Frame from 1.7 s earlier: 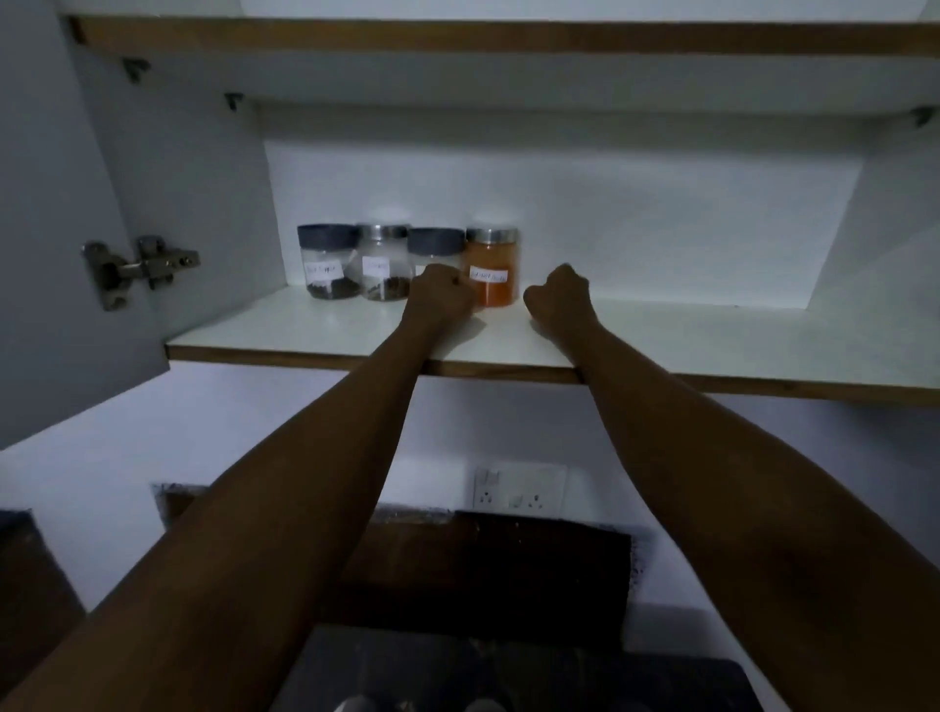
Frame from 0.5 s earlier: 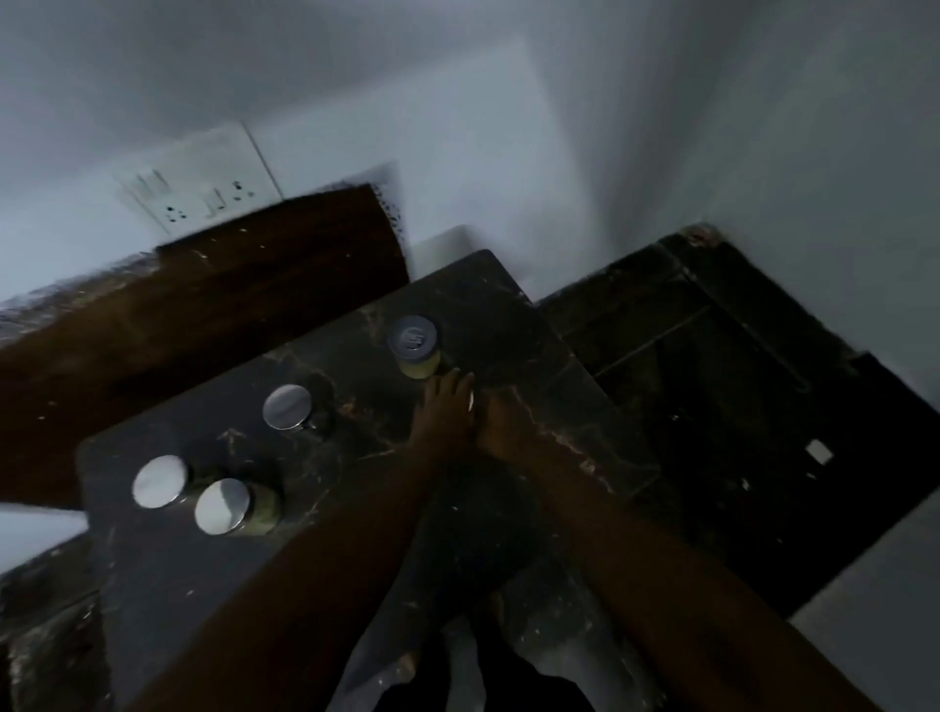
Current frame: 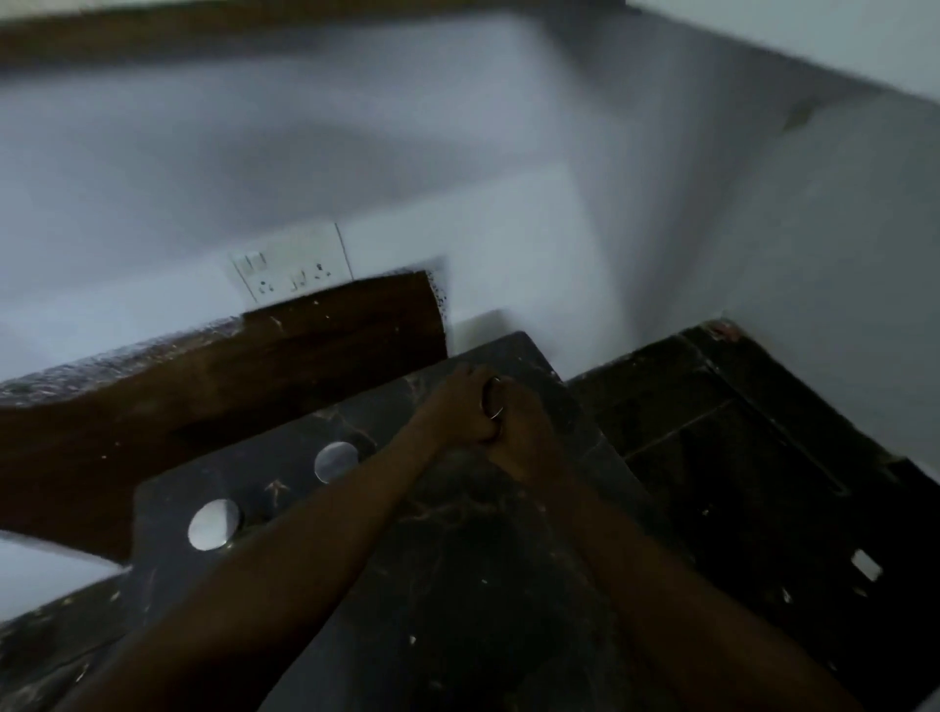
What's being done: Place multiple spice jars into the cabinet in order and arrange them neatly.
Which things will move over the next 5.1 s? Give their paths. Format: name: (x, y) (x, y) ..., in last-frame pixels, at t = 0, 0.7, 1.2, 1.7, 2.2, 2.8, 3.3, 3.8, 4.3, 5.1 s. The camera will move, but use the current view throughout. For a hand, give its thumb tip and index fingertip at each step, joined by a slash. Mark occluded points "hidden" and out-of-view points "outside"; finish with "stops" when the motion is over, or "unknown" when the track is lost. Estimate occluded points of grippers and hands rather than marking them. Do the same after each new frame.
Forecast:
silver-lidded jar of brown powder: (492, 405) outside outside outside outside outside outside outside outside outside
left hand: (499, 427)/(492, 377) outside outside outside outside outside outside outside outside outside
right hand: (478, 437)/(494, 396) outside outside outside outside outside outside outside outside outside

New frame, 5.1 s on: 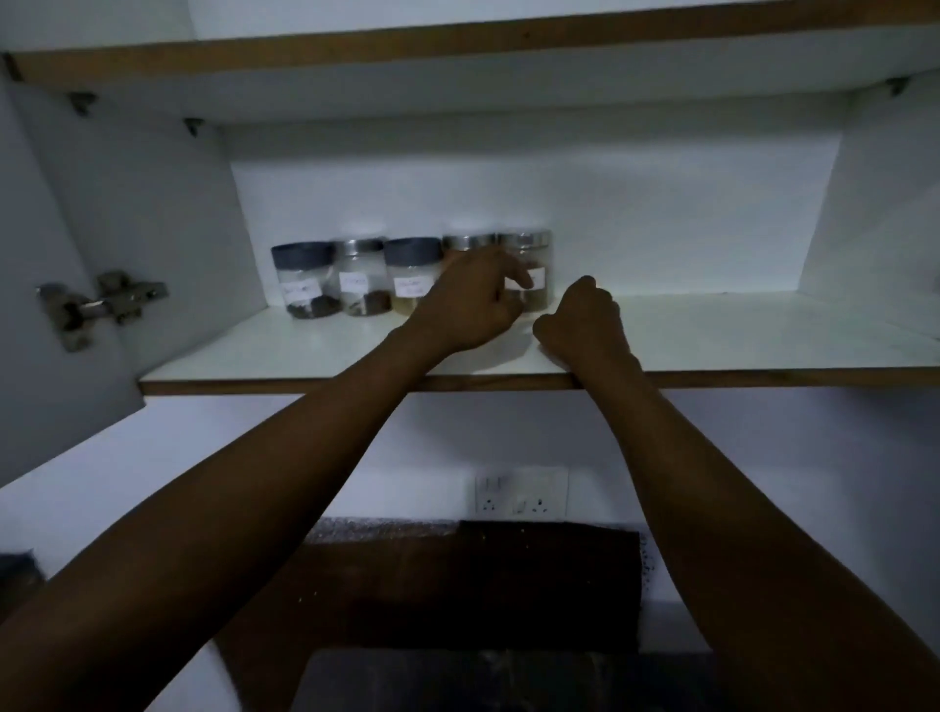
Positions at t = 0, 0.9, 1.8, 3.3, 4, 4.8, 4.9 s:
silver-lidded jar of green seeds: hidden outside outside (581, 271) (587, 280) (575, 280) (575, 278)
left hand: (515, 305)/(524, 289) outside outside (588, 294)/(575, 272) (552, 299)/(550, 284) (601, 238)/(574, 234) (609, 228)/(568, 230)
right hand: (545, 324)/(570, 306) outside outside/(429, 702) (556, 255)/(594, 235) (619, 260)/(624, 244) (591, 288)/(615, 265) (586, 287)/(615, 264)

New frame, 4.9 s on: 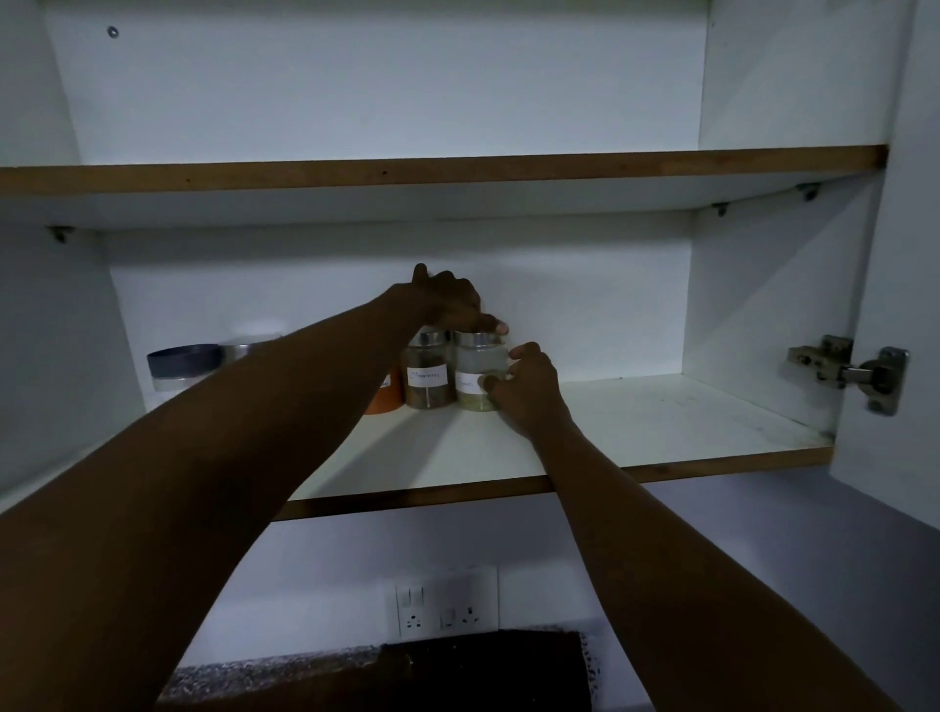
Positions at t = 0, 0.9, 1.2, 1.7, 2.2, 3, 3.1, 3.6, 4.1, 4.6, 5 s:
silver-lidded jar of brown whole spice: outside outside outside outside outside outside outside outside (425, 371) (528, 363) (540, 375)
left hand: (502, 326)/(468, 326) (481, 332)/(474, 324) (483, 332)/(474, 324) (465, 397)/(473, 367) outside outside outside outside/(264, 674) (482, 366)/(436, 331) (561, 371)/(515, 345) (538, 376)/(503, 365)
right hand: (486, 383)/(513, 358) (508, 385)/(508, 369) (515, 392)/(515, 380) (473, 407)/(503, 391) outside outside outside outside/(242, 648) (422, 333)/(453, 298) (497, 337)/(534, 307) (499, 339)/(530, 304)

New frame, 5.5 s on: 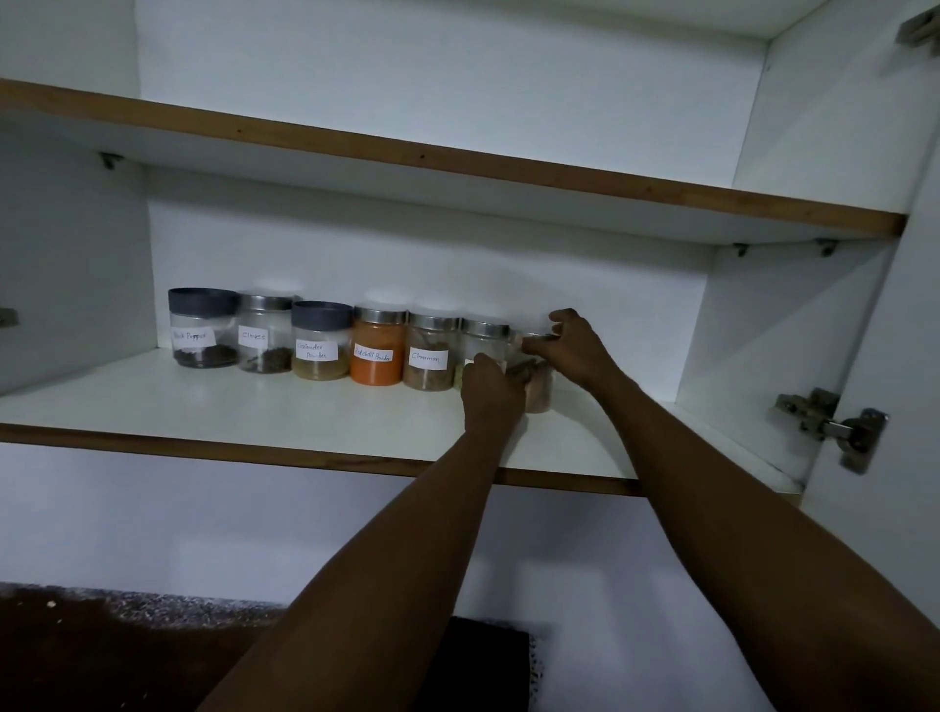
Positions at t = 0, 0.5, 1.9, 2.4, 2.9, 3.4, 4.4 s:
left hand: (512, 372)/(496, 370) (517, 368)/(504, 380) (516, 382)/(521, 389) (517, 383)/(520, 394) (608, 459)/(594, 459) outside outside/(646, 685)
right hand: (518, 343)/(551, 316) (547, 353)/(547, 366) (562, 381)/(557, 379) (564, 383)/(562, 381) (627, 440)/(604, 435) outside outside/(647, 702)

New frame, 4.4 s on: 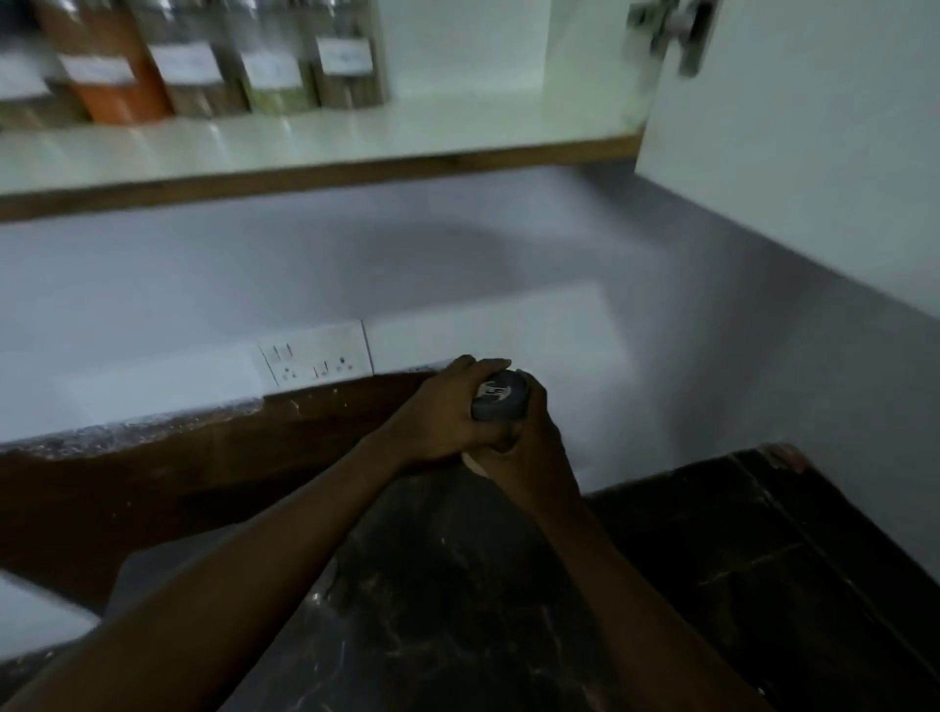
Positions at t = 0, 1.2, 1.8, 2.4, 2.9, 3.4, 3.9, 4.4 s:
dark-lidded jar of tan powder: (495, 418) (424, 57) (418, 50) stops
left hand: (515, 429)/(508, 362) (405, 19)/outside outside/(383, 0) outside outside (427, 1)/(395, 4) (431, 4)/(387, 15) (436, 3)/(380, 12)
right hand: (465, 441)/(508, 373) (397, 62)/(457, 37) (453, 84)/(460, 89) (447, 64)/(458, 74) (442, 66)/(451, 73) stops

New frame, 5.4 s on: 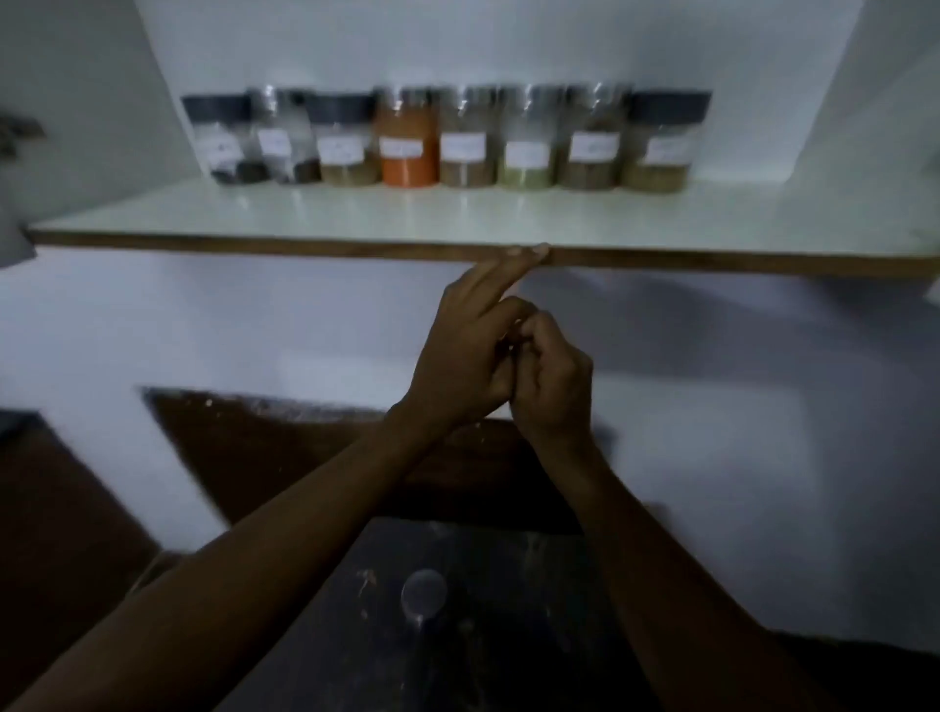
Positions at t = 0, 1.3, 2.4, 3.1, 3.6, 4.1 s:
silver-lidded jar of black spice: (425, 606) (412, 529) (695, 95) (765, 117) (765, 113) (773, 109)
left hand: (505, 339)/(529, 321) (437, 540)/(444, 506) (734, 150)/(696, 117) (748, 160)/(720, 124) (740, 161)/(701, 134) (756, 158)/(701, 131)
right hand: (532, 338)/(516, 344) (409, 534)/(441, 508) (675, 93)/(735, 64) (730, 111)/(758, 120) (737, 104)/(759, 116) (744, 99)/(762, 116)

